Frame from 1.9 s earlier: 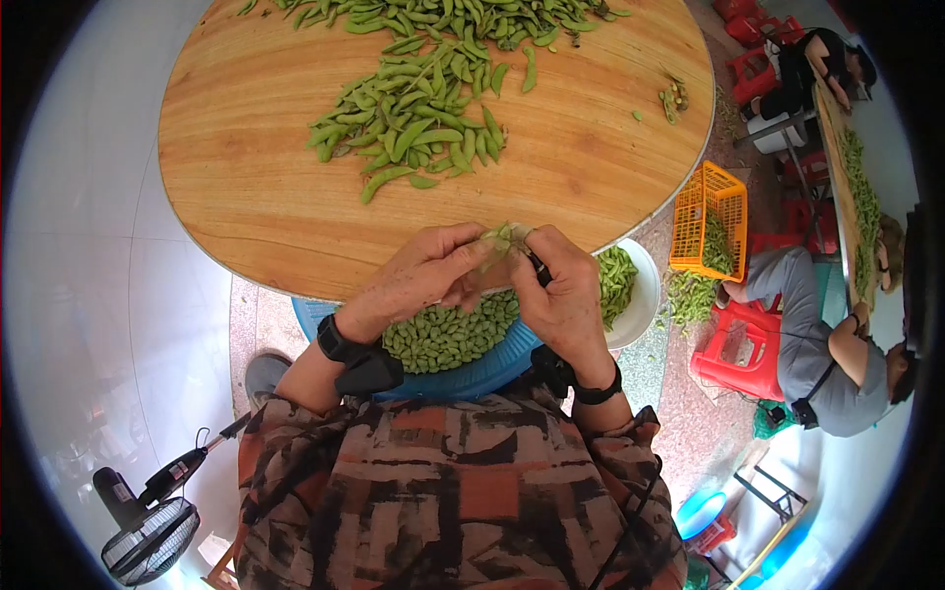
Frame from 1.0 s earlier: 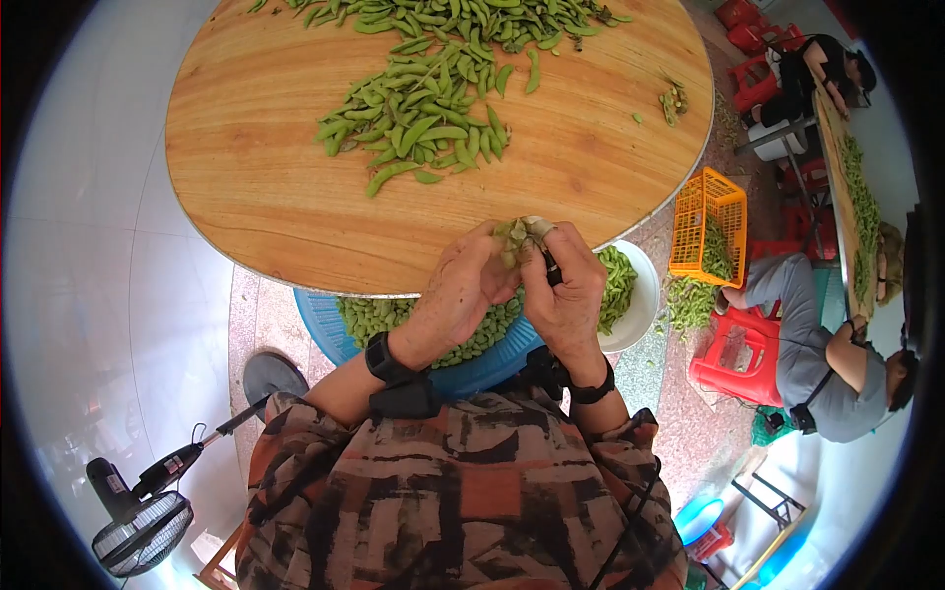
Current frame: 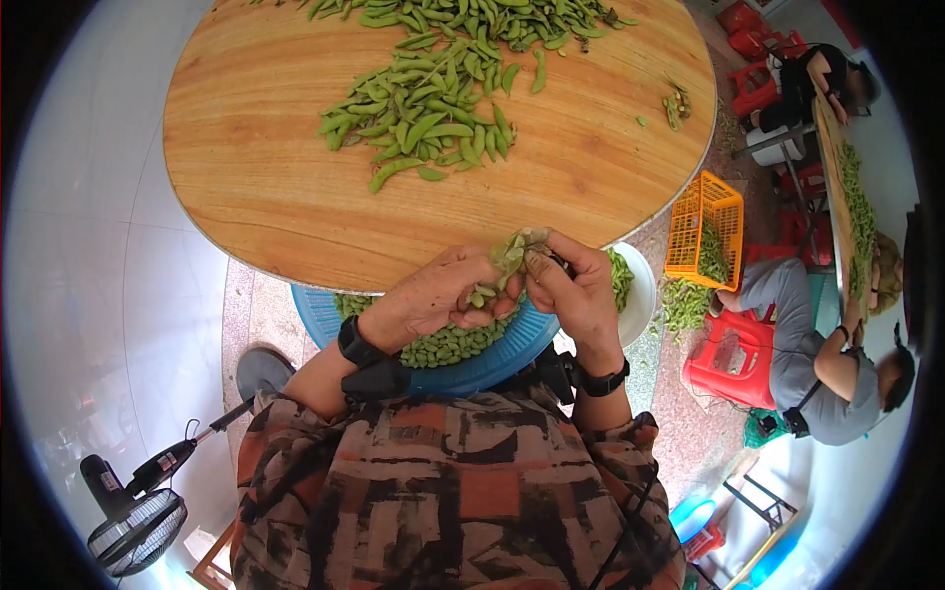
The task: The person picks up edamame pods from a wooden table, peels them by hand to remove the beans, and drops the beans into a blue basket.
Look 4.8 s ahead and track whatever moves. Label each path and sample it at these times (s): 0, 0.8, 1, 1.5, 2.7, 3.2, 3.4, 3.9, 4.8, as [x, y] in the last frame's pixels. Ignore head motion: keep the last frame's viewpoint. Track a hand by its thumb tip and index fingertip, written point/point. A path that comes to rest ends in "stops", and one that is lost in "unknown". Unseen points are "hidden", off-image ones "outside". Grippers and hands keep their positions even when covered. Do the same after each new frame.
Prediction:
small black-handled knife: [560, 261] [661, 248] [689, 273] [555, 254] [544, 270] [537, 278] [627, 273] [621, 260] [553, 254]
green edamame pod: [511, 254] [633, 255] [658, 265] hidden hidden hidden hidden hidden hidden
short green edamame pod: [431, 174] [431, 174] [430, 174] [518, 244] [511, 245] [503, 250] [599, 257] hidden hidden
long curved edamame pod: [391, 171] [391, 171] [391, 171] [391, 171] [391, 171] [391, 171] [391, 171] [438, 188] [511, 245]
left hand: [500, 269]/[512, 291] [466, 288]/[485, 277] [418, 184]/[434, 164] [504, 251]/[499, 238] [497, 247]/[506, 226] [494, 252]/[514, 232] [475, 334]/[495, 319] [425, 203]/[424, 183] [493, 242]/[489, 246]
right hand: [530, 254]/[515, 251] [652, 256]/[642, 234] [677, 267]/[669, 252] [532, 246]/[514, 230] [521, 266]/[522, 266] [521, 259]/[512, 239] [607, 267]/[599, 249] [602, 248]/[595, 224] [531, 248]/[518, 257]

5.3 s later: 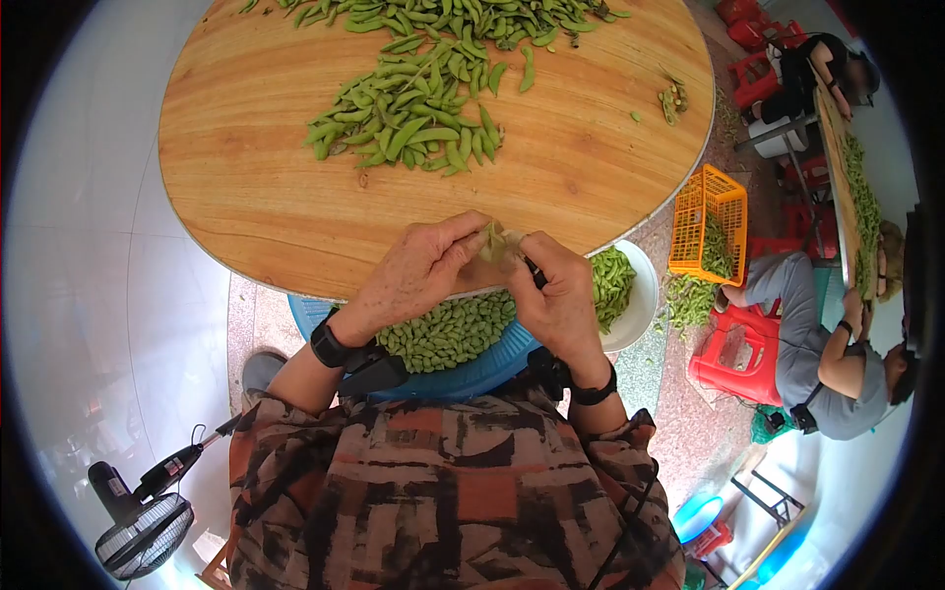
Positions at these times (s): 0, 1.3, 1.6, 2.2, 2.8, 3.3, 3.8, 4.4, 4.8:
small black-handled knife: [533, 271] [544, 261] [637, 275] [588, 267] [533, 250] [539, 272] [546, 256] [544, 272] [539, 259]
long curved edamame pod: [493, 240] [494, 236] [593, 262] hidden hidden hidden hidden hidden hidden
green edamame pod: hidden hidden hidden [479, 182] [496, 235] [505, 240] [504, 232] [496, 260] [500, 240]
left hand: [479, 242]/[482, 243] [478, 240]/[499, 230] [484, 315]/[504, 317] [460, 189]/[452, 178] [474, 244]/[471, 238] [503, 249]/[498, 246] [478, 217]/[498, 218] [490, 238]/[507, 235] [490, 229]/[508, 228]
right hand: [515, 263]/[510, 250] [516, 248]/[506, 247] [616, 273]/[608, 245] [567, 255]/[557, 233] [513, 242]/[500, 252] [519, 268]/[510, 257] [524, 247]/[529, 219] [506, 271]/[504, 243] [509, 256]/[513, 220]

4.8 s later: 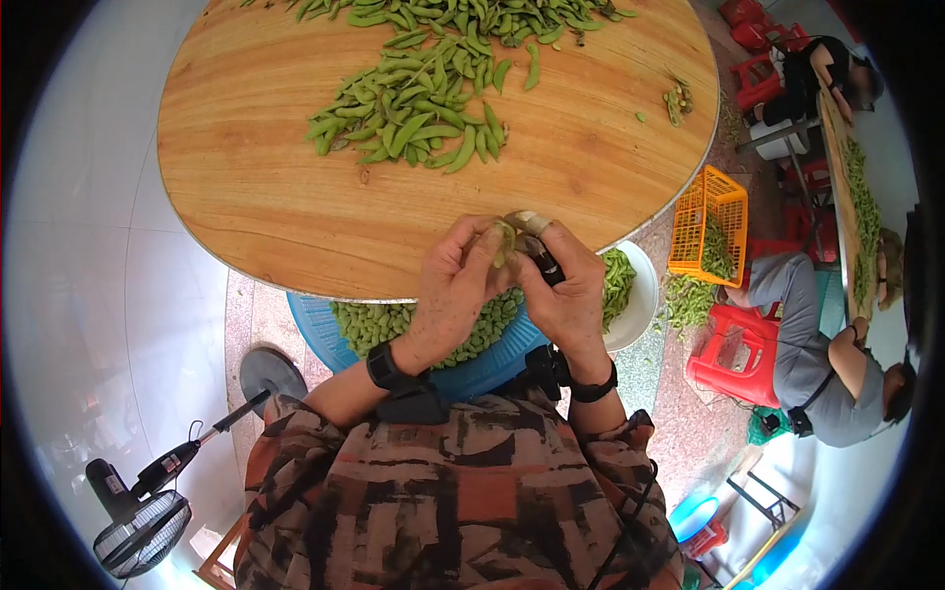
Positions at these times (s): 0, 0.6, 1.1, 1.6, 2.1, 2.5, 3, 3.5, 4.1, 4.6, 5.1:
small black-handled knife: [543, 260] [568, 251] [566, 262] [670, 294] [602, 261] [552, 250] [559, 269] [551, 274] [529, 294] [558, 256] [560, 275]
green edamame pod: [503, 240] [521, 228] [528, 236] [629, 297] hidden hidden hidden hidden hidden hidden hidden
green edamame pod: [465, 150] [465, 150] [465, 150] [465, 150] [475, 163] [514, 227] [517, 252] [517, 254] [506, 242] [525, 258] [519, 250]
left hand: [494, 229]/[512, 228] [490, 227]/[518, 219] [503, 246]/[526, 239] [471, 288]/[477, 280] [462, 181]/[461, 166] [497, 246]/[497, 238] [514, 259]/[507, 259] [502, 248]/[519, 248] [504, 245]/[524, 243] [506, 250]/[517, 254] [500, 250]/[516, 242]
right hand: [513, 256]/[517, 220] [536, 241]/[538, 216] [547, 248]/[542, 218] [652, 292]/[654, 270] [581, 248]/[576, 228] [527, 243]/[509, 234] [531, 266]/[514, 260] [527, 273]/[522, 264] [520, 270]/[517, 239] [554, 253]/[540, 247] [534, 260]/[531, 233]

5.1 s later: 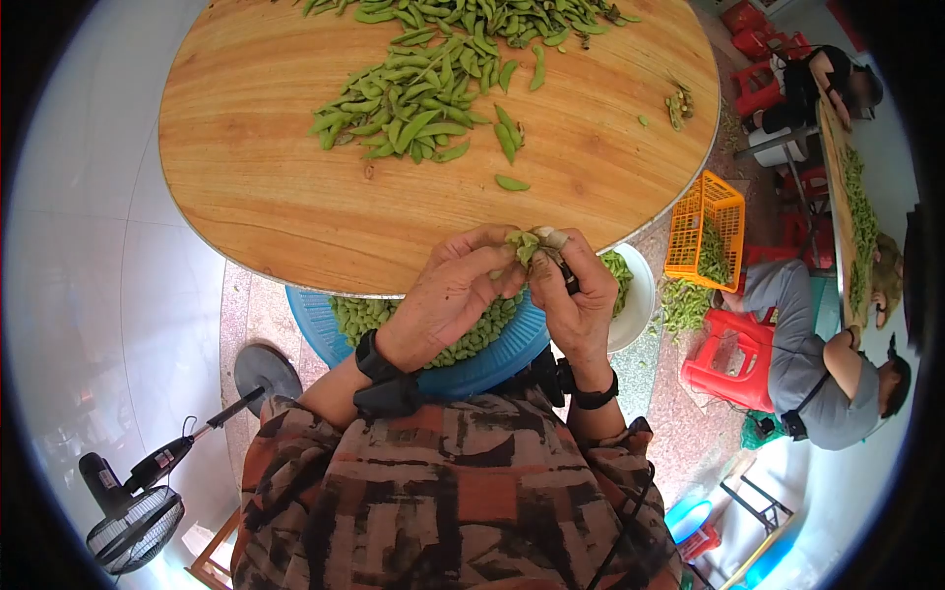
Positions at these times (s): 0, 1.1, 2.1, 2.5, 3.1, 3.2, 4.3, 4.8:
small black-handled knife: [564, 273] [595, 251] [560, 273] [550, 281] [656, 292] [645, 289] [559, 274] [563, 268]
short green edamame pod: [511, 183] [550, 224] [535, 251] [519, 249] hidden hidden hidden hidden
green edamame pod: [505, 143] [505, 143] [505, 143] [505, 143] [511, 148] [511, 156] [516, 257] [522, 249]
long green edamame pod: [509, 125] [509, 125] [509, 125] [509, 125] [518, 134] [521, 160] [494, 178] [494, 178]
left hand: [505, 247]/[521, 239] [529, 233]/[529, 220] [509, 263]/[522, 237] [497, 254]/[527, 236] [493, 141]/[519, 125] [498, 153]/[515, 138] [513, 282]/[501, 276] [506, 263]/[502, 264]
right hand: [539, 257]/[536, 231] [576, 246]/[559, 232] [537, 274]/[529, 266] [534, 269]/[528, 253] [644, 286]/[639, 264] [634, 283]/[628, 263] [532, 269]/[515, 258] [540, 262]/[520, 245]

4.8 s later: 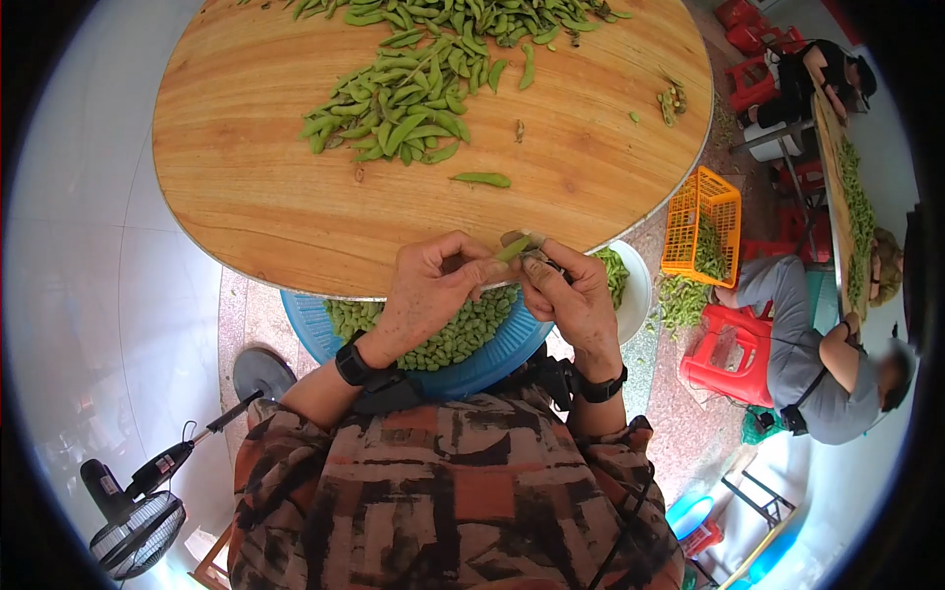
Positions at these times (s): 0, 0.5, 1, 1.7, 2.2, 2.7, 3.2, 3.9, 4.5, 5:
small black-handled knife: [554, 267] [549, 269] [544, 282] [659, 310] [591, 252] [564, 260] [559, 277] [543, 283] [644, 300] [629, 260]
long green edamame pod: [483, 178] [483, 178] [483, 178] [483, 178] [526, 213] [520, 232] [523, 250] [508, 245] [613, 298] hidden
left hand: [496, 264]/[493, 264] [494, 262]/[495, 279] [492, 268]/[498, 253] [476, 273]/[498, 269] [510, 212]/[513, 205] [500, 229]/[501, 225] [519, 250]/[520, 274] [489, 245]/[493, 234] [473, 320]/[486, 313] [441, 172]/[445, 162]
right hand: [530, 262]/[509, 245] [533, 267]/[514, 273] [521, 284]/[518, 281] [643, 310]/[631, 295] [568, 237]/[553, 217] [537, 249]/[520, 230] [540, 262]/[530, 236] [520, 270]/[519, 232] [624, 316]/[618, 276] [613, 249]/[609, 233]

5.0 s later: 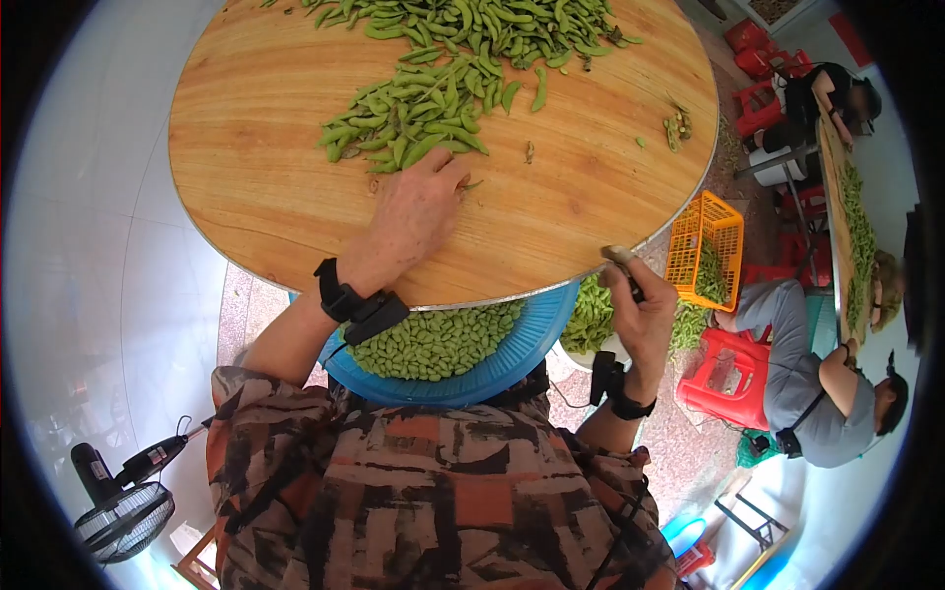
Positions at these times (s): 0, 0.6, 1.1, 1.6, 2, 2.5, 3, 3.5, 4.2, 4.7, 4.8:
small black-handled knife: [629, 280] [630, 268] [669, 285] [556, 263] [544, 260] [543, 264] [539, 275] [571, 275] [545, 285] [531, 303] [521, 311]
green edamame pod: [461, 181] [592, 262] hidden hidden hidden hidden hidden hidden hidden hidden hidden
green edamame pod: hidden hidden hidden [525, 234] [521, 228] [519, 249] [511, 244] [543, 250] [524, 258] [497, 259] [506, 250]
left hand: [454, 189]/[458, 179] [494, 208]/[501, 189] [424, 159]/[426, 143] [497, 239]/[496, 237] [497, 246]/[492, 243] [490, 247]/[492, 242] [485, 262]/[494, 247] [482, 313]/[503, 293] [513, 292]/[516, 292] [492, 254]/[508, 264] [489, 253]/[507, 257]
right hand: [614, 270]/[611, 254] [607, 261]/[611, 234] [655, 271]/[659, 257] [530, 252]/[514, 257] [520, 251]/[505, 256] [525, 259]/[510, 259] [510, 273]/[501, 275] [545, 275]/[539, 271] [542, 253]/[519, 255] [504, 295]/[496, 269] [494, 307]/[483, 281]

